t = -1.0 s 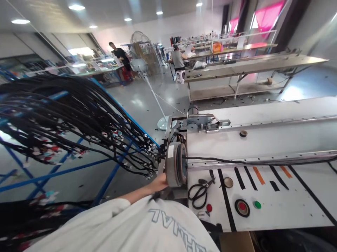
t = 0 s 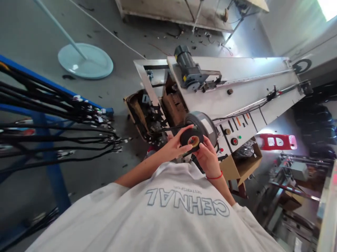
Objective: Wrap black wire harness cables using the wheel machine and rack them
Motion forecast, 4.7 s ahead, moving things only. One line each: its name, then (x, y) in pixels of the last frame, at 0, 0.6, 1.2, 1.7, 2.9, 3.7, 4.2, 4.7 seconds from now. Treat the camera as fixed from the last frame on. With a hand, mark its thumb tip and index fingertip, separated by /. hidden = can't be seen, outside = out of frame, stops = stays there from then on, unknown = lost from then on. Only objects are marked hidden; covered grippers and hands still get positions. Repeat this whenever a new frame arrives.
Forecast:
black tape roll: (192, 139) (175, 138) (180, 145) (185, 146) (187, 148) (186, 155) (180, 165) (187, 167)
left hand: (193, 147)/(194, 127) (173, 135)/(182, 142) (179, 161)/(180, 140) (176, 155)/(181, 138) (183, 166)/(192, 136) (185, 161)/(195, 147) (187, 160)/(188, 159) (191, 148)/(186, 152)
right hand: (201, 143)/(200, 136) (185, 149)/(188, 137) (187, 146)/(190, 137) (191, 145)/(192, 139) (193, 147)/(192, 142) (198, 151)/(196, 155) (189, 167)/(192, 176) (194, 172)/(196, 182)

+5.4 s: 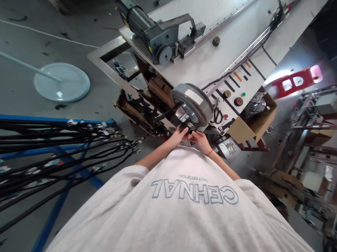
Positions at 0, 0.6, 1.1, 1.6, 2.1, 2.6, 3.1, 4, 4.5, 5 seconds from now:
black tape roll: (186, 129) (184, 121) (190, 123) (188, 125) hidden hidden hidden hidden hidden hidden
left hand: (189, 126)/(187, 125) (183, 118)/(187, 126) (185, 115)/(186, 124) (187, 116)/(185, 122) (183, 120)/(182, 121) (188, 119)/(182, 120) (175, 113)/(174, 117) (174, 132)/(174, 135) (165, 141)/(165, 142) (167, 136)/(165, 139)
right hand: (193, 131)/(192, 136) (181, 120)/(178, 117) (196, 135)/(192, 136) (186, 124)/(180, 121) (186, 133)/(182, 118) (192, 134)/(188, 128) (183, 119)/(186, 123) (191, 118)/(191, 118) (227, 115)/(228, 123) unknown

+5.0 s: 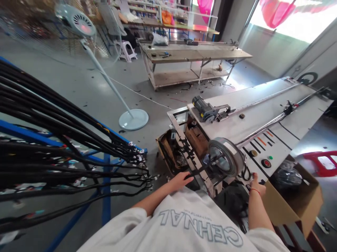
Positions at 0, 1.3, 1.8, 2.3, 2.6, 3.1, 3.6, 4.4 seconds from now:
left hand: (193, 177)/(189, 181) (203, 176)/(199, 178) (199, 172)/(197, 178) (203, 169)/(202, 175) (201, 170)/(201, 174) (202, 174)/(201, 181) (200, 172)/(200, 180) (211, 163)/(209, 172)

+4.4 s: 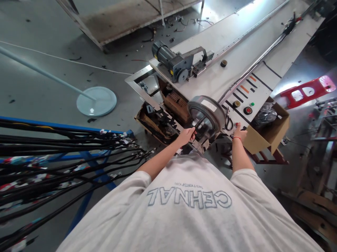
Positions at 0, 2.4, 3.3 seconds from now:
left hand: (195, 126)/(195, 135) (188, 116)/(185, 116) (181, 118)/(184, 111)
right hand: (239, 124)/(241, 130) (222, 132)/(224, 131) (223, 119)/(226, 123)

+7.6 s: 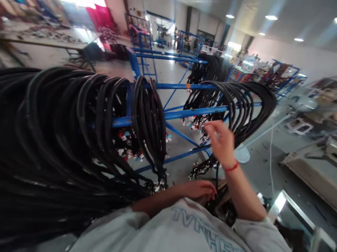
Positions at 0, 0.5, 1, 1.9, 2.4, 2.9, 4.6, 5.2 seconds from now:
black wire harness cable: hidden (162, 127) (192, 112) (189, 147) (191, 169) outside outside outside
left hand: (218, 196)/(217, 198) (213, 204)/(215, 207) (199, 160)/(203, 165) (188, 114)/(200, 122) (218, 199)/(205, 199) outside outside outside
right hand: (210, 125)/(206, 125) (161, 143)/(162, 146) (195, 73)/(187, 92) (196, 226)/(199, 234) (194, 240)/(195, 241) unknown

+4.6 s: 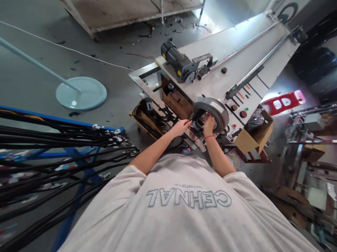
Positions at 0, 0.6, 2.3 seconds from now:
right hand: (205, 114)/(202, 115) (202, 127)/(203, 125) (238, 72)/(238, 79)

